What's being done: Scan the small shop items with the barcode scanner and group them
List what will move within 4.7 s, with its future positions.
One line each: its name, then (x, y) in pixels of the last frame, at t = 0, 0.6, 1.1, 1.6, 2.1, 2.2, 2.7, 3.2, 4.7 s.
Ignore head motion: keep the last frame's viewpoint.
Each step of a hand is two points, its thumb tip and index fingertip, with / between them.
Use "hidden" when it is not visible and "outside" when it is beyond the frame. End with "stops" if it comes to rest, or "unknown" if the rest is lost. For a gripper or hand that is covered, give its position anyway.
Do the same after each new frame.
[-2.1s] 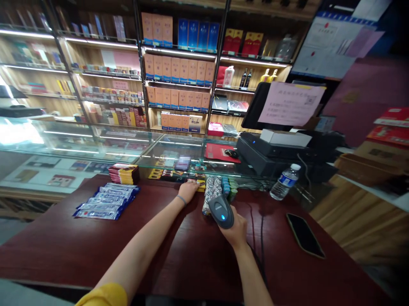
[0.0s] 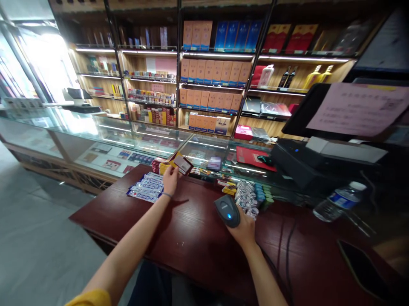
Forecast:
gray handheld barcode scanner: (228, 211) (233, 217) (231, 220) (245, 217) (256, 217) (258, 217) (255, 216) (240, 212) (224, 212)
yellow and maroon snack packet: hidden (202, 181) (201, 181) (207, 178) (230, 184) (231, 184) (232, 183) hidden hidden
right hand: (229, 216)/(231, 205) (238, 224)/(239, 212) (235, 227)/(235, 214) (244, 222)/(249, 213) (253, 220)/(259, 212) (255, 220)/(261, 212) (253, 221)/(259, 212) (237, 218)/(243, 208) (224, 217)/(227, 206)

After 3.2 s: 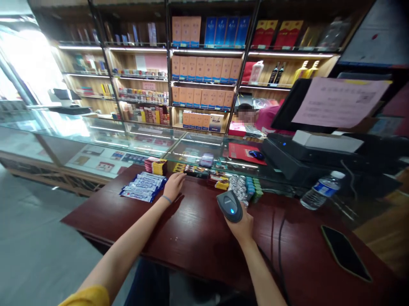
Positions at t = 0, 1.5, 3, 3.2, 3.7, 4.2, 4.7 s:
gray handheld barcode scanner: (230, 206) (215, 206) (230, 213) (236, 211) (249, 211) (248, 212) (241, 210)
yellow and maroon snack packet: hidden (166, 159) (193, 177) (198, 175) (222, 178) (224, 178) hidden
left hand: (185, 181)/(186, 176) (165, 165)/(165, 165) (193, 181)/(190, 177) (198, 180)/(196, 175) (216, 183)/(216, 178) (221, 185)/(222, 180) (200, 183)/(199, 177)
right hand: (227, 211)/(233, 201) (215, 211)/(218, 200) (230, 217)/(233, 205) (234, 216)/(239, 204) (243, 212)/(252, 205) (243, 213)/(251, 205) (236, 213)/(243, 204)

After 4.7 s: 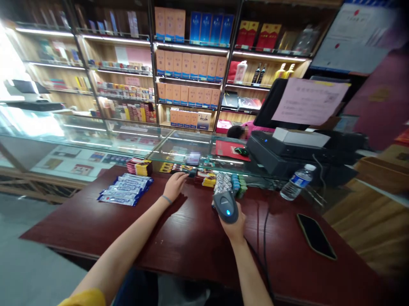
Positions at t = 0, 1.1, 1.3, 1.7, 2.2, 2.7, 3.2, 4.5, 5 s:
gray handheld barcode scanner: (226, 207) (197, 206) (199, 206) (201, 204) (196, 208) (206, 202) (230, 204) (226, 201) (202, 199)
yellow and maroon snack packet: hidden (141, 163) (153, 164) (167, 174) (168, 176) (171, 175) (196, 167) hidden hidden
left hand: (186, 182)/(185, 176) (141, 168)/(144, 164) (150, 169)/(147, 168) (165, 180)/(163, 178) (166, 180)/(165, 179) (169, 180)/(167, 177) (195, 174)/(194, 170) (190, 181)/(194, 177) (156, 179)/(159, 173)
right hand: (221, 210)/(228, 200) (200, 209)/(200, 199) (202, 211)/(203, 199) (203, 211)/(204, 198) (197, 214)/(200, 209) (207, 209)/(210, 199) (229, 209)/(233, 201) (223, 207)/(229, 199) (200, 204)/(204, 195)

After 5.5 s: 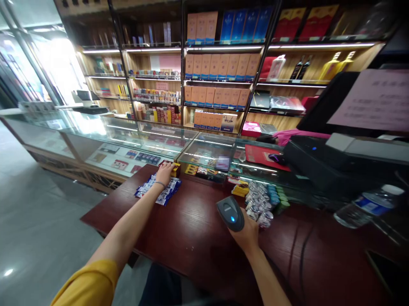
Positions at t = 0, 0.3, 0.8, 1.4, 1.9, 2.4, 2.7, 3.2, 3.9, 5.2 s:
gray handheld barcode scanner: (230, 212) (232, 214) (249, 219) (240, 234) (244, 232) (280, 224) (284, 225) (289, 205) (250, 213) (234, 212)
yellow and maroon snack packet: (171, 164) (176, 161) (208, 181) (208, 184) (209, 183) (229, 171) (245, 184) (244, 183) hidden hidden
yellow and maroon snack packet: hidden hidden hidden hidden hidden hidden hidden hidden (171, 166) (199, 180)
left hand: (169, 171)/(176, 165) (173, 169)/(176, 162) (205, 186)/(203, 185) (206, 188)/(205, 187) (207, 187)/(204, 187) (230, 181)/(228, 174) (242, 188)/(246, 185) (237, 189)/(246, 185) (169, 171)/(171, 165) (199, 184)/(196, 182)
right hand: (233, 218)/(234, 209) (234, 220)/(236, 209) (250, 227)/(255, 214) (245, 241)/(245, 231) (250, 240)/(249, 226) (277, 229)/(282, 223) (279, 229)/(287, 224) (283, 212)/(295, 205) (251, 219)/(254, 207) (235, 220)/(237, 209)

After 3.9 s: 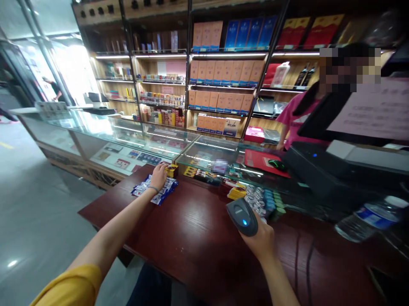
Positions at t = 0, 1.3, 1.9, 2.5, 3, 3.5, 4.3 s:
gray handheld barcode scanner: (242, 217) (226, 215) (225, 217) (261, 210) (274, 212) (265, 211) (226, 215)
yellow and maroon snack packet: (169, 167) (194, 182) (196, 182) (222, 173) (239, 186) (238, 186) hidden
left hand: (166, 172)/(169, 165) (194, 185)/(191, 184) (196, 187)/(193, 184) (219, 183)/(218, 178) (236, 193)/(240, 193) (231, 193)/(239, 189) (167, 181)/(170, 176)
right hand: (243, 223)/(246, 211) (226, 224)/(229, 212) (225, 224)/(228, 213) (254, 218)/(263, 207) (265, 216)/(273, 210) (255, 217)/(266, 208) (224, 222)/(227, 214)

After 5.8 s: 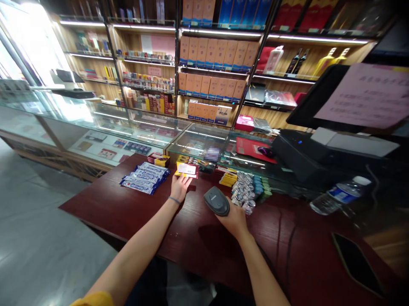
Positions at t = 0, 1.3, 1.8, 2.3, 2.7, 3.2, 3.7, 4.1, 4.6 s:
gray handheld barcode scanner: (217, 201) (254, 195) (252, 195) (234, 198) (219, 201) (218, 200) (225, 199) (221, 198) (221, 199)
yellow and maroon snack packet: (187, 170) (232, 172) (232, 171) hidden hidden hidden hidden hidden hidden
yellow and maroon snack packet: hidden hidden hidden (160, 157) (161, 157) (163, 156) (177, 155) (189, 167) (188, 167)
left hand: (183, 173)/(181, 173) (229, 177)/(233, 175) (228, 178)/(236, 174) (176, 169)/(179, 163) (158, 164)/(163, 158) (158, 162)/(161, 159) (175, 159)/(172, 160) (187, 172)/(184, 172) (186, 171)/(184, 172)
right hand: (217, 209)/(219, 201) (243, 199)/(254, 193) (241, 199)/(253, 192) unknown

